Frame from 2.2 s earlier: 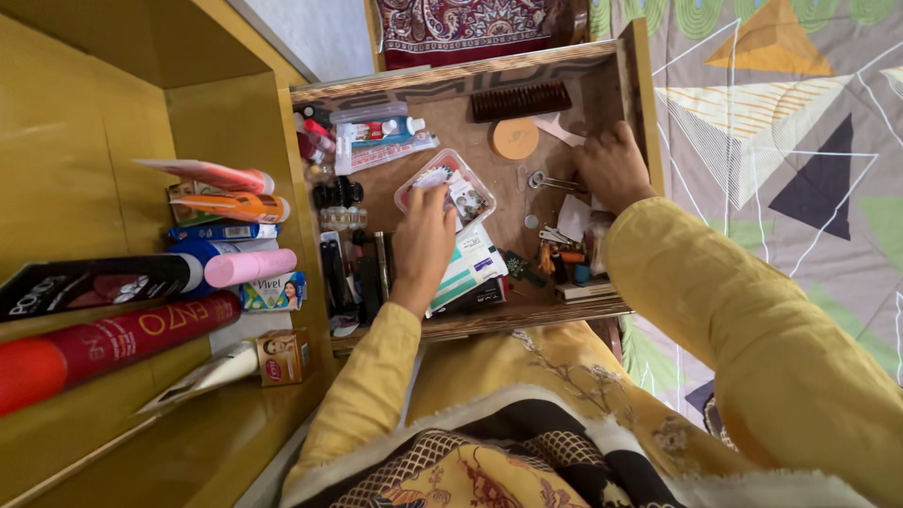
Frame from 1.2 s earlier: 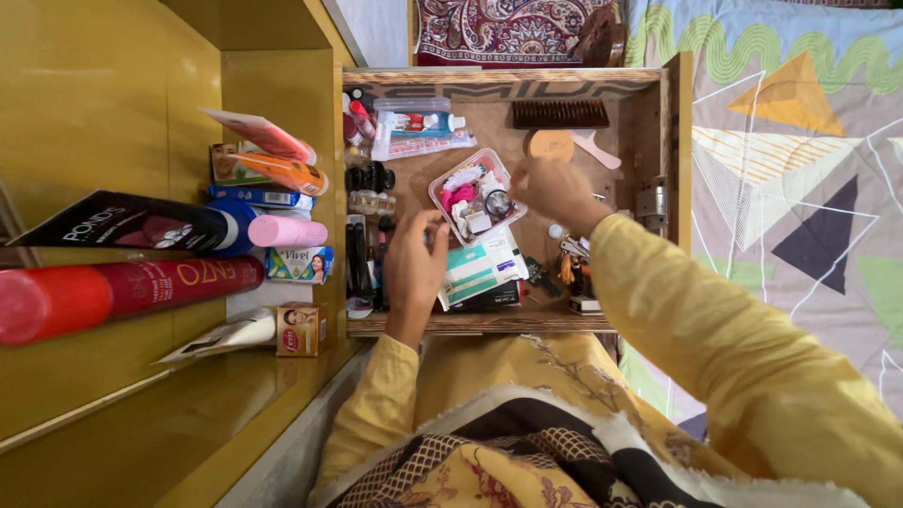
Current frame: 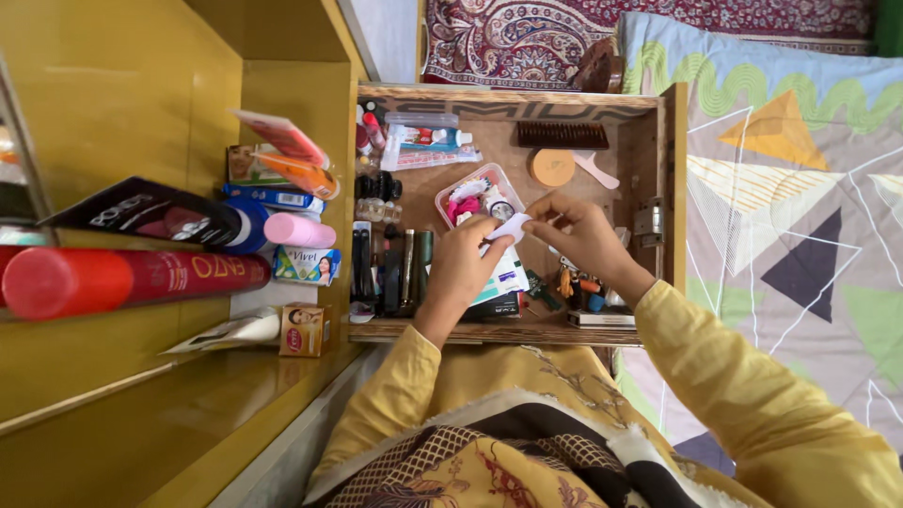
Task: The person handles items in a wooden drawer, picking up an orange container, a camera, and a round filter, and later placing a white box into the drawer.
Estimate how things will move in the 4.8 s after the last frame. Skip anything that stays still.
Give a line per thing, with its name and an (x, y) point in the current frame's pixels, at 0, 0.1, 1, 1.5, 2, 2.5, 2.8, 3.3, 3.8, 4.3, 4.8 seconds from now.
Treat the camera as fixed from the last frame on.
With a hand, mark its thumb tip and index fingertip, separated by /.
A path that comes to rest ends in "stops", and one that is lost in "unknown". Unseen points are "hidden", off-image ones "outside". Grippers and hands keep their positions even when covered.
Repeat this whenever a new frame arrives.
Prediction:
small white paper packet: (508, 230) (509, 219) (498, 225) (487, 225) hidden hidden hidden hidden hidden hidden hidden
pack of cotton swabs: (619, 278) (619, 278) (619, 278) (619, 278) (619, 278) (619, 278) (620, 284) (563, 191) (541, 183) stops
small metal trinket: hidden hidden hidden hidden hidden hidden hidden hidden hidden (563, 241) (541, 244)
left hand: (511, 239)/(502, 226) (501, 237)/(491, 217) (481, 243)/(471, 220) (481, 241)/(475, 219) (495, 243)/(482, 222) (502, 234)/(487, 217) (506, 232)/(485, 217) (495, 231)/(482, 224) (468, 236)/(457, 235) (534, 253)/(532, 218) (550, 258)/(549, 236)
right hand: (531, 227)/(529, 222) (534, 221)/(534, 214) (520, 223)/(517, 212) (507, 234)/(507, 227) (575, 219)/(577, 212) (623, 240)/(625, 236) (614, 263)/(612, 244) (593, 185)/(601, 181) (601, 271)/(604, 261) (570, 244)/(568, 247) (555, 244)/(548, 244)

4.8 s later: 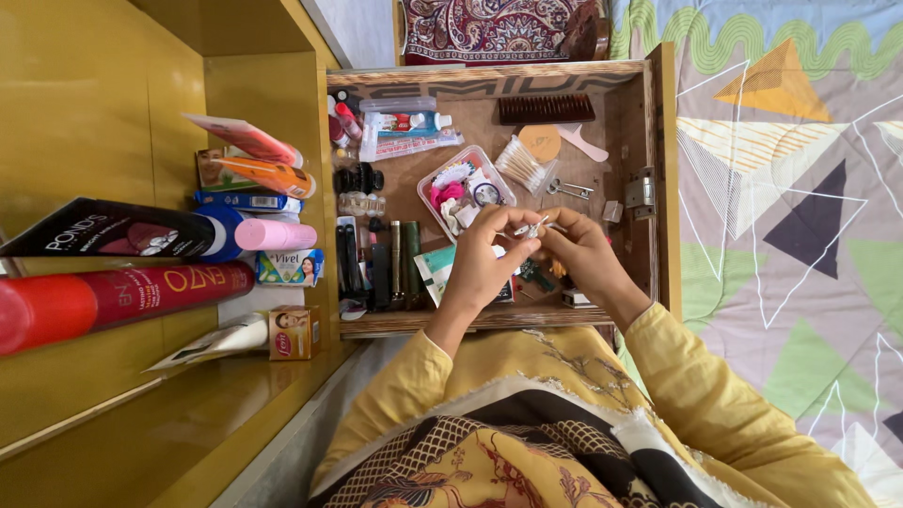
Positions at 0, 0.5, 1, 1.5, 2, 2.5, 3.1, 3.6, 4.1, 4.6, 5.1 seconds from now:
small metal trinket: (528, 230) (519, 221) (523, 214) (526, 214) (461, 199) hidden hidden hidden hidden hidden hidden
tiny translucent white box: (612, 210) (612, 210) (612, 210) (612, 210) (612, 210) (612, 210) (581, 223) (551, 234) (470, 196) (488, 201) hidden
left hand: (536, 244)/(534, 221) (519, 231)/(518, 216) (525, 228)/(526, 205) (519, 222)/(521, 211) (485, 194)/(477, 187) (493, 209)/(488, 200) (460, 231)/(457, 224) (540, 244)/(538, 224) (468, 198)/(461, 192) (490, 200)/(479, 193) (471, 194)/(477, 177)
right hand: (542, 228)/(535, 228) (534, 231)/(530, 212) (546, 219)/(541, 218) (542, 223)/(530, 226) (596, 207)/(584, 200) (651, 208)/(647, 200) (606, 217)/(609, 197) (563, 232)/(557, 231) (572, 230)/(565, 224) (634, 232)/(633, 222) (619, 233)/(618, 221)

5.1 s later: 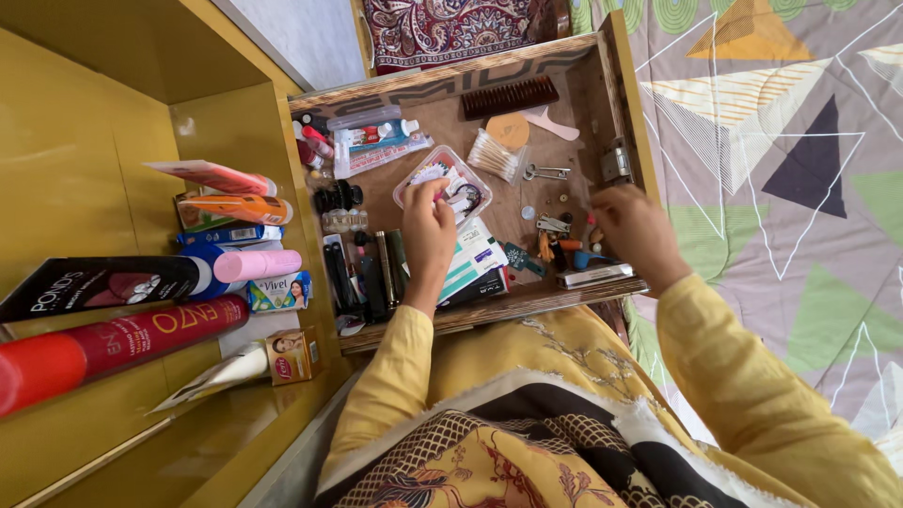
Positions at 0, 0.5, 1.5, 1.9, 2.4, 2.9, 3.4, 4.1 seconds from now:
small dark bottle: (595, 236) hidden hidden hidden hidden hidden (605, 201) hidden
left hand: (441, 200)/(445, 182) (442, 225)/(445, 212) (445, 230)/(448, 219) (442, 232)/(446, 223) (446, 233)/(451, 224) (452, 233)/(457, 225) (459, 229)/(464, 221) (550, 234)/(544, 235)
right hand: (597, 213)/(594, 201) (576, 220)/(571, 211) (565, 231)/(570, 213) (558, 206)/(571, 191) (568, 234)/(565, 226) (572, 229)/(574, 224) (610, 191)/(599, 193) (611, 204)/(594, 210)

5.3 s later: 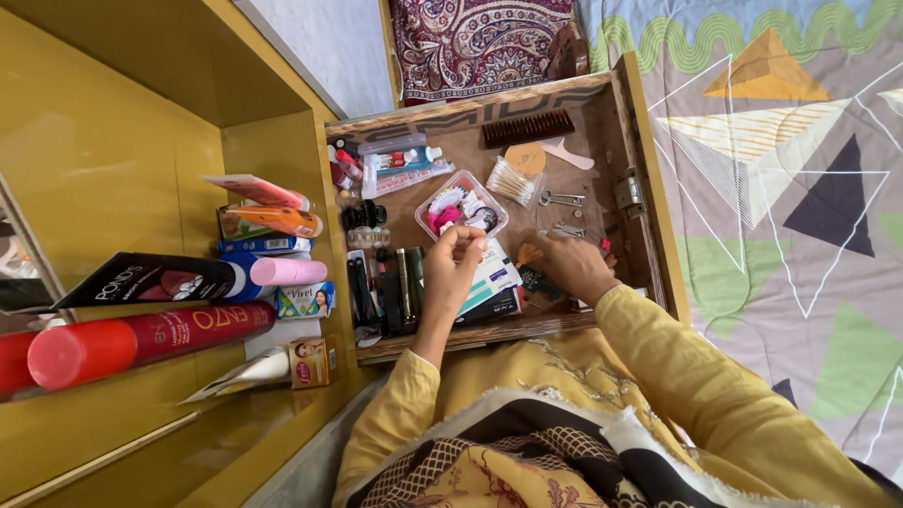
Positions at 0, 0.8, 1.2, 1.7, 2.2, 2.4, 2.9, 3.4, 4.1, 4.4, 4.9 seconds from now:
light orange hair clip: (528, 254) (453, 256) (450, 255) (461, 218) stops
small pink bead: (605, 244) (605, 244) (605, 244) (605, 244) (605, 244) (605, 244) (605, 244) (605, 243) (515, 231) (474, 225) (456, 242)
left hand: (480, 243)/(481, 238) (442, 251)/(441, 243) (439, 249)/(435, 242) (459, 226)/(456, 215) (460, 226)/(459, 214) (458, 236)/(456, 222) (457, 243)/(454, 231) (475, 239)/(476, 228) (444, 254)/(443, 245) (434, 260)/(432, 250) (408, 270)/(407, 262)
right hand: (534, 264)/(530, 245) (473, 240)/(471, 232) (462, 214)/(448, 207) (589, 200)/(582, 190) (601, 210)/(596, 203) (579, 215)/(579, 207) (598, 189)/(597, 179) (606, 242)/(614, 232) (598, 232)/(604, 233) (471, 229)/(481, 220) (450, 211)/(450, 213)

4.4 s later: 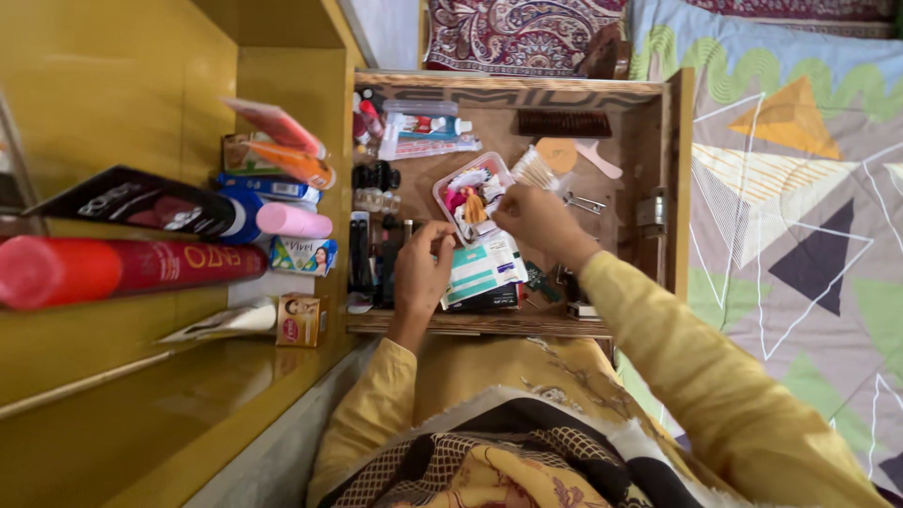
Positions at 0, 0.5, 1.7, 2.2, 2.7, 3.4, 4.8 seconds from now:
orange thread spool: (590, 275) (590, 275) (590, 275) (590, 275) (590, 275) (590, 275) (514, 166)
small pink bead: (492, 212) (469, 225) (469, 225) hidden hidden hidden hidden
left hand: (449, 238)/(449, 228) (421, 243)/(421, 235) (466, 234)/(467, 226) (489, 240)/(491, 232) (478, 235)/(480, 228) (433, 246)/(435, 241) (479, 206)/(465, 162)
right hand: (492, 215)/(502, 208) (471, 192)/(470, 194) (623, 280)/(601, 264) (625, 281)/(604, 259) (621, 280)/(607, 260) (527, 214)/(523, 200) (547, 163)/(556, 151)

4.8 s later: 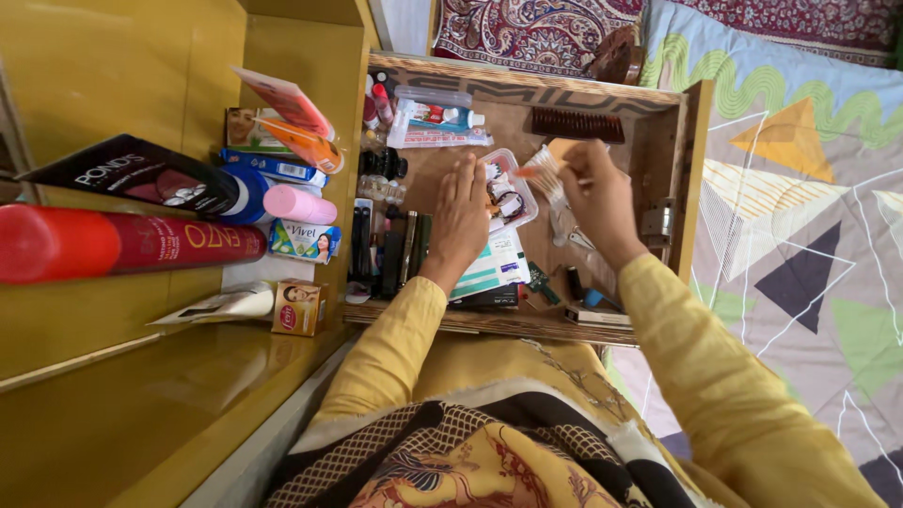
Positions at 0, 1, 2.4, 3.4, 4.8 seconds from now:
orange thread spool: (531, 171) (516, 193) (635, 196) (604, 249) (583, 204)
left hand: (488, 207)/(478, 161) (491, 206)/(477, 162) (623, 216)/(620, 215) (625, 220)/(617, 222) (604, 216)/(597, 203)
right hand: (563, 170)/(574, 158) (532, 168)/(533, 160) (665, 214)/(662, 199) (640, 256)/(620, 245) (608, 230)/(608, 225)

